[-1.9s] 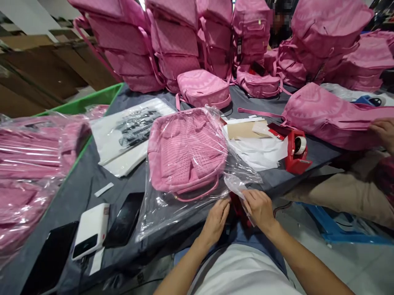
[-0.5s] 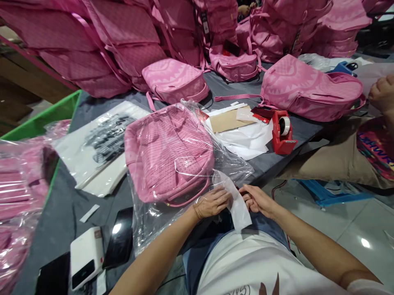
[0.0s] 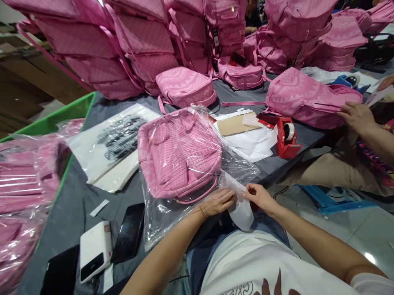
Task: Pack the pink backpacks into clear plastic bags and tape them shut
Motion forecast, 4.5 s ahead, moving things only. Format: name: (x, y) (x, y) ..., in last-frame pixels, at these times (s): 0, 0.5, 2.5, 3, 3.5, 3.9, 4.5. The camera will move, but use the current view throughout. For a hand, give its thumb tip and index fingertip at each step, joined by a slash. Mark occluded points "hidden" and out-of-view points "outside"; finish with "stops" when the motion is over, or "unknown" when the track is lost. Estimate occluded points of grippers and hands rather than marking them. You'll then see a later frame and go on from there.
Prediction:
pink backpack: (180, 154) (180, 154) (180, 154) (180, 154) (180, 154) (179, 162) (174, 165)
clear plastic bag: (183, 170) (183, 170) (192, 169) (192, 173) (189, 178) (192, 178) (189, 177)
white tissue paper sheet: (239, 203) (242, 198) (253, 139) hidden hidden hidden hidden
left hand: (230, 201)/(235, 200) (233, 200)/(241, 199) (251, 187)/(252, 182) (147, 249)/(150, 241) (153, 253)/(153, 275) unknown
right hand: (238, 195)/(246, 195) (253, 192)/(255, 193) (263, 172)/(263, 174) (263, 170)/(267, 173) (220, 186)/(218, 187) (206, 189)/(197, 179) (239, 197)/(233, 195)

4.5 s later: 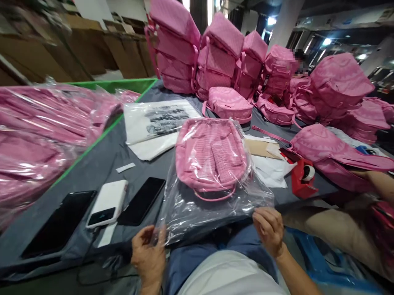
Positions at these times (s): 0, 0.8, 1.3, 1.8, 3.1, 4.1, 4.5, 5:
pink backpack: (211, 155) (211, 155) (211, 155) (211, 155) (211, 155) (211, 155) (219, 163) (217, 162)
clear plastic bag: (212, 176) (214, 183) (222, 178) (212, 181) (216, 174) (219, 172) (219, 170) (218, 169)
left hand: (164, 227)/(154, 229) (159, 253)/(161, 253) (163, 220)/(163, 229) (157, 228)/(154, 225) (156, 204)/(159, 207) (219, 209)/(207, 205) (212, 198)/(211, 201) (214, 189)/(208, 199)
right hand: (253, 214)/(251, 208) (285, 224)/(285, 224) (268, 199)/(271, 209) (269, 197)/(268, 206) (272, 184)/(266, 188) (278, 188)/(270, 191) (281, 191)/(273, 194) (272, 183)/(270, 189)

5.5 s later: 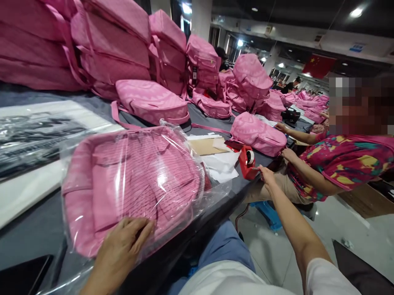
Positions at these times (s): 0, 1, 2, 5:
pink backpack: (132, 188) (149, 181) (154, 177) (118, 176)
clear plastic bag: (139, 195) (153, 187) (160, 181) (129, 178)
left hand: (155, 224)/(151, 232) (153, 218)/(147, 236) (110, 249)/(111, 249) unknown
right hand: (259, 163)/(257, 169) (200, 205)/(210, 200) (170, 225)/(185, 203) (264, 178)/(263, 185)

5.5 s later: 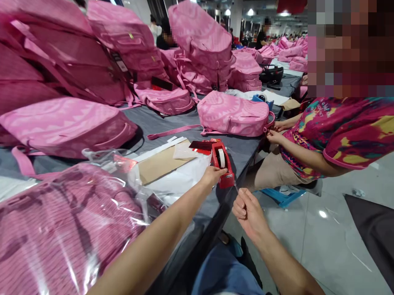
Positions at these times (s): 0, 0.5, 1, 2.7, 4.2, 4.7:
clear plastic bag: (77, 236) (77, 236) (77, 236) (77, 236) (77, 236) (127, 218)
left hand: (230, 169)/(226, 174) (226, 162)/(222, 166) (223, 162)/(220, 165) (218, 166)/(220, 166) outside outside
right hand: (238, 190)/(244, 200) (238, 188)/(241, 197) (234, 186)/(236, 194) (225, 216)/(224, 221) (206, 270)/(211, 261) outside

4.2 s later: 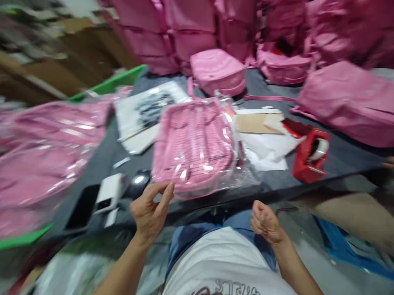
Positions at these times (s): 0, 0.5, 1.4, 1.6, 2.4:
pink backpack: (195, 146) (195, 146) (184, 144) (187, 145) (186, 148)
clear plastic bag: (199, 152) (189, 153) stops
left hand: (169, 187)/(171, 190) (164, 194)/(156, 183) (164, 181)/(165, 186) (165, 181)/(166, 185) (169, 189)/(163, 167)
right hand: (261, 220)/(257, 219) (188, 227)/(208, 220) (175, 179)/(179, 170) (182, 169)/(185, 159) (183, 170)/(188, 165)

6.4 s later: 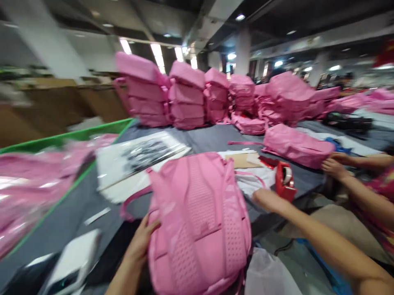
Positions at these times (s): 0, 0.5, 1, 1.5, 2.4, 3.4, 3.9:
pink patterned backpack: (198, 221) (196, 213) (205, 208) (195, 206) (202, 220) (203, 214) (204, 213)
left hand: (169, 209)/(164, 205) (158, 170)/(151, 175) (132, 180)/(132, 185) unknown
right hand: (248, 199)/(255, 208) (223, 261)/(219, 263) (156, 187)/(152, 185) (147, 194)/(153, 198) (170, 176)/(160, 168) (172, 199)/(173, 202) (226, 167)/(227, 170)

